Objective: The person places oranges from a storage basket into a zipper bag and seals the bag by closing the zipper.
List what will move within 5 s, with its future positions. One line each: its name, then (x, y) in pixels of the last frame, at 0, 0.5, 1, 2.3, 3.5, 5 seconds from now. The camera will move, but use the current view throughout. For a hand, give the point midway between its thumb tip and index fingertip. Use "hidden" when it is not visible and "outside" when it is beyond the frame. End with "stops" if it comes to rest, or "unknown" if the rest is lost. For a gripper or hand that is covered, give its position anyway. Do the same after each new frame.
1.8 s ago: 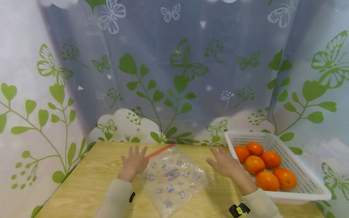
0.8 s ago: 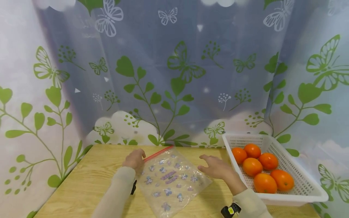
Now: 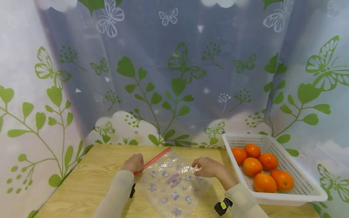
clear printed zipper bag with red seal: (173, 183) (173, 184) (172, 183) (173, 179) (163, 164) (197, 183)
left hand: (143, 162) (143, 166) (142, 167) (148, 162) (147, 149) (178, 163)
right hand: (192, 169) (194, 170) (195, 170) (195, 169) (195, 167) (192, 160)

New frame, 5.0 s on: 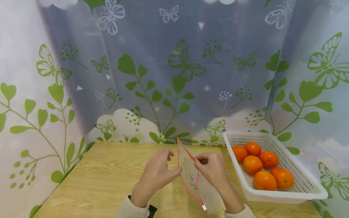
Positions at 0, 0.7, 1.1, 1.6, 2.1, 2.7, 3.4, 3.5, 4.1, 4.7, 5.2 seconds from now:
clear printed zipper bag with red seal: (197, 180) (182, 168) (174, 155) (173, 157) (175, 168) (160, 159) (163, 175) (163, 175) (163, 173) (167, 169) (167, 166)
left hand: (178, 160) (167, 152) (160, 146) (174, 153) (181, 159) (186, 158) (185, 160) (183, 160) (181, 158) (166, 154) (164, 155)
right hand: (193, 158) (193, 154) (192, 156) (192, 163) (197, 166) (189, 168) (195, 173) (196, 173) (190, 170) (197, 171) (196, 175)

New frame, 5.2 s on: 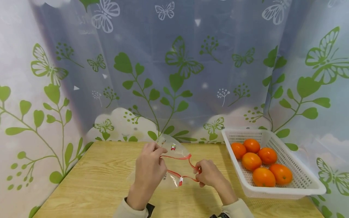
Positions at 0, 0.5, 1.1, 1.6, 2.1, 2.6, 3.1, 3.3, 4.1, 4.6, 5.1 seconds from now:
clear printed zipper bag with red seal: (166, 165) (166, 174) (166, 174) (164, 167) (166, 171) (168, 176) (169, 177) (169, 177) (173, 177) stops
left hand: (162, 154) (165, 157) (164, 160) (153, 157) (156, 158) (169, 159) (174, 165) (175, 165) (182, 164) stops
right hand: (195, 173) (192, 170) (188, 166) (193, 166) (195, 169) (191, 165) (192, 165) (193, 165) (197, 163) stops

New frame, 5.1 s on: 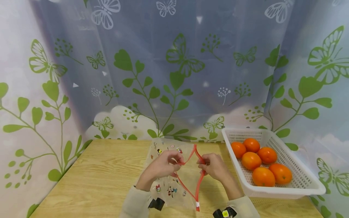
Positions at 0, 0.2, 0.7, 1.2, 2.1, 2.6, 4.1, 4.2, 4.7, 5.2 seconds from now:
left hand: (181, 162) (181, 162) (181, 160) (181, 159) (181, 159) (180, 158) (178, 154) stops
right hand: (197, 163) (197, 163) (200, 161) (200, 161) (205, 159) (211, 152) (224, 149) (224, 149) (224, 149) (227, 148)

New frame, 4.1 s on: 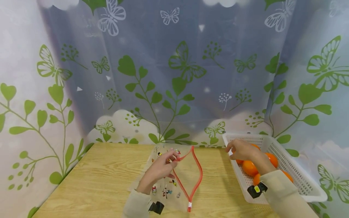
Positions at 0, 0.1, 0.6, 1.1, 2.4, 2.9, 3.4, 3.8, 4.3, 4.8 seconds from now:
right hand: (226, 154) (225, 154) (225, 154) (228, 153) (235, 153) (241, 155) (245, 156) (245, 157) (245, 159) (245, 160)

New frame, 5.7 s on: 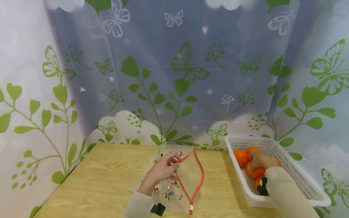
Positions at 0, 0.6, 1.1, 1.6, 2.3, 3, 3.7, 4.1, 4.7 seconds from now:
orange: (256, 170) (253, 164) (250, 160) (239, 156) (222, 164) (216, 169) (212, 170) (206, 172) (199, 175)
right hand: (248, 163) (244, 157) (242, 154) (233, 152) (217, 159) (212, 164) (208, 165) (203, 166) (196, 170)

